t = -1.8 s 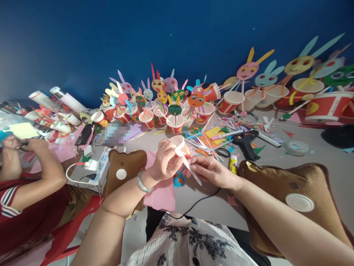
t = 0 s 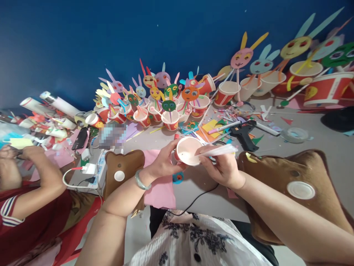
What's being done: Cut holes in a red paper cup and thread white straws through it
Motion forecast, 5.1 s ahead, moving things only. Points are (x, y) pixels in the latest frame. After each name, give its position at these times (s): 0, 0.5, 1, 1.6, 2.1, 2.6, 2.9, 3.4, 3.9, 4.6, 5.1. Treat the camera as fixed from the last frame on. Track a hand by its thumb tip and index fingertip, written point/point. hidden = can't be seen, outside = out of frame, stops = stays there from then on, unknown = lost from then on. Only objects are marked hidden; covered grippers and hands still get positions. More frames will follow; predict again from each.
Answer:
red paper cup: (188, 151) (189, 154) (188, 154) (188, 155) (190, 157) (190, 157) (190, 157) (191, 158) (192, 158) (192, 154) (193, 153)
bundle of white straws: (216, 151) (210, 158) (203, 154) (216, 165) (222, 168) (220, 168) (223, 168) (219, 164) (215, 158) (211, 141) (206, 140)
left hand: (189, 166)/(184, 139) (191, 168)/(187, 145) (192, 170)/(188, 143) (193, 171)/(187, 145) (193, 172)/(189, 146) (197, 173)/(193, 145) (198, 174)/(192, 144) (196, 175)/(190, 145) (193, 172)/(192, 147) (179, 150)/(181, 149) (185, 154)/(182, 147)
right hand: (199, 157)/(198, 158) (195, 153)/(196, 156) (195, 155)/(193, 158) (196, 158)/(194, 158) (198, 157)/(201, 160) (197, 157)/(199, 160) (198, 157)/(200, 160) (195, 156)/(198, 159) (194, 153)/(195, 155) (200, 145)/(200, 145) (200, 145)/(198, 146)

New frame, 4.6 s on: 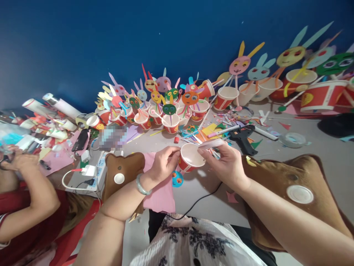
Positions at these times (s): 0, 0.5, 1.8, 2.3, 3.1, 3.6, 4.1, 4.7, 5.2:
red paper cup: (191, 157) (193, 156) (196, 171) (191, 160) (186, 166) (187, 164) (187, 164) (184, 166) (182, 167)
bundle of white straws: (210, 145) (205, 144) (189, 161) (178, 152) (169, 157) (168, 165) (165, 153) (160, 153) (162, 152)
left hand: (179, 153)/(181, 152) (185, 157)/(182, 149) (193, 170)/(191, 169) (185, 160)/(182, 160) (187, 166)/(180, 165) (187, 177)/(182, 171) (186, 164)/(183, 166) (182, 160)/(181, 161) (184, 159)/(179, 160)
right hand: (200, 149)/(200, 148) (200, 148)/(198, 150) (192, 165)/(188, 163) (187, 168)/(183, 145) (182, 171)/(178, 153) (181, 172)/(179, 151) (179, 175)/(179, 154) (181, 183)/(183, 149) (183, 181)/(180, 153)

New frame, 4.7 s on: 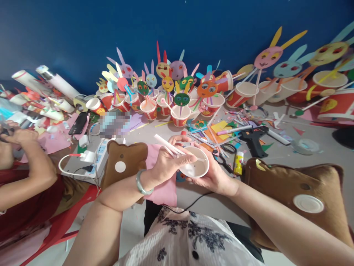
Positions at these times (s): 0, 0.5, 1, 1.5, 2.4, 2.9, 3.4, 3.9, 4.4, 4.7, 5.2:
red paper cup: (194, 163) (192, 163) (191, 161) (191, 161) (192, 160) (192, 157) (194, 158) (195, 152) stops
bundle of white straws: (170, 146) (172, 145) (179, 146) (178, 146) (184, 143) (192, 136) (195, 136) (196, 135) (196, 135) (198, 136) (196, 132)
left hand: (196, 156)/(192, 156) (199, 156)/(191, 156) (201, 166)/(195, 162) (200, 160)/(197, 161) (204, 175)/(199, 156) (200, 174)/(197, 157) (200, 163)/(199, 155) (192, 151)/(195, 150) (193, 151)/(198, 147) (193, 153)/(198, 147) (190, 146)/(195, 147)
right hand: (188, 179)/(195, 144) (190, 177)/(193, 149) (189, 173)/(196, 145) (186, 179)/(191, 143) (205, 154)/(204, 156) (213, 150)/(210, 150) (213, 149)/(212, 151) (218, 148)/(218, 149) (223, 146)/(225, 147) (226, 146)/(227, 146) (222, 149)/(223, 147)

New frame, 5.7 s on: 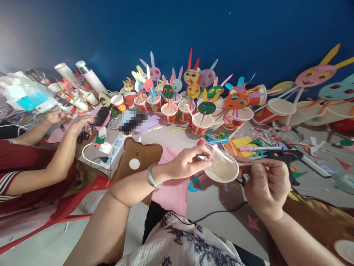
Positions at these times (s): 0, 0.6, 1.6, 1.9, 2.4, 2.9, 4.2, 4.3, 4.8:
red paper cup: (222, 168) (224, 169) (225, 163) (223, 162) (226, 162) (229, 158) (220, 157) (218, 158) (216, 151)
bundle of white straws: (217, 154) (219, 156) (226, 145) (224, 142) (228, 141) (241, 139) (224, 147) (220, 147) (219, 142)
left hand: (213, 163)/(208, 162) (216, 166)/(208, 164) (217, 160)/(210, 160) (215, 158)/(209, 159) (211, 160)/(213, 156) (213, 161)/(207, 152) (208, 158)/(207, 145) (216, 164)/(212, 149) (195, 152)/(198, 137)
right hand: (254, 164)/(254, 164) (261, 166)/(259, 164) (262, 162)/(264, 165) (243, 164)/(249, 164) (242, 164)/(243, 161) (247, 162)/(249, 161) (234, 163)/(236, 163) (231, 164)/(233, 164) (229, 158)/(228, 157)

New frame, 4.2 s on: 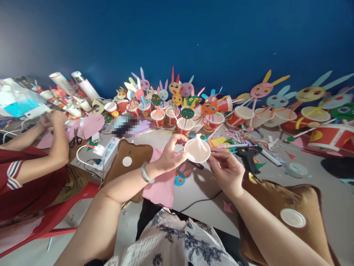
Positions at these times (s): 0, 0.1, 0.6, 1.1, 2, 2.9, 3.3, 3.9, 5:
bundle of white straws: (199, 143) (196, 143) (197, 140) (193, 138) (198, 135) stops
black smartphone: (124, 126) (124, 126) (124, 126) (126, 127) (135, 145) (129, 154) (129, 157) (165, 178) (197, 260)
left hand: (188, 153)/(187, 142) (194, 157)/(190, 144) (179, 149)/(181, 136) (128, 137)/(120, 124) (134, 156)/(121, 138) (133, 164)/(115, 149) (136, 171)/(110, 155) (161, 198)/(149, 173) outside/(177, 224)
right hand: (208, 156)/(210, 156) (206, 157)/(208, 157) (205, 153)/(205, 152) (202, 153)/(205, 149) (199, 155)/(208, 145) (196, 156)/(207, 143) (195, 167)/(198, 159) (171, 211)/(156, 199) (196, 235)/(189, 229)

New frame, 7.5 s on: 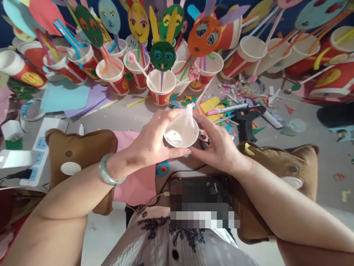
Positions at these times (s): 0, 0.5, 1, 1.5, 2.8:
red paper cup: (181, 132) (181, 136) (182, 139) (183, 145) (187, 147)
bundle of white straws: (189, 117) (181, 124) (177, 121) (177, 130) (182, 134)
left hand: (191, 154)/(187, 111) (185, 137)/(185, 126) (182, 136)/(180, 133) (184, 144)/(185, 140) (180, 139)/(183, 137)
right hand: (182, 147)/(182, 114) (184, 147)/(181, 116) (181, 152)/(178, 121) (180, 158)/(178, 125) (180, 157)/(181, 126)

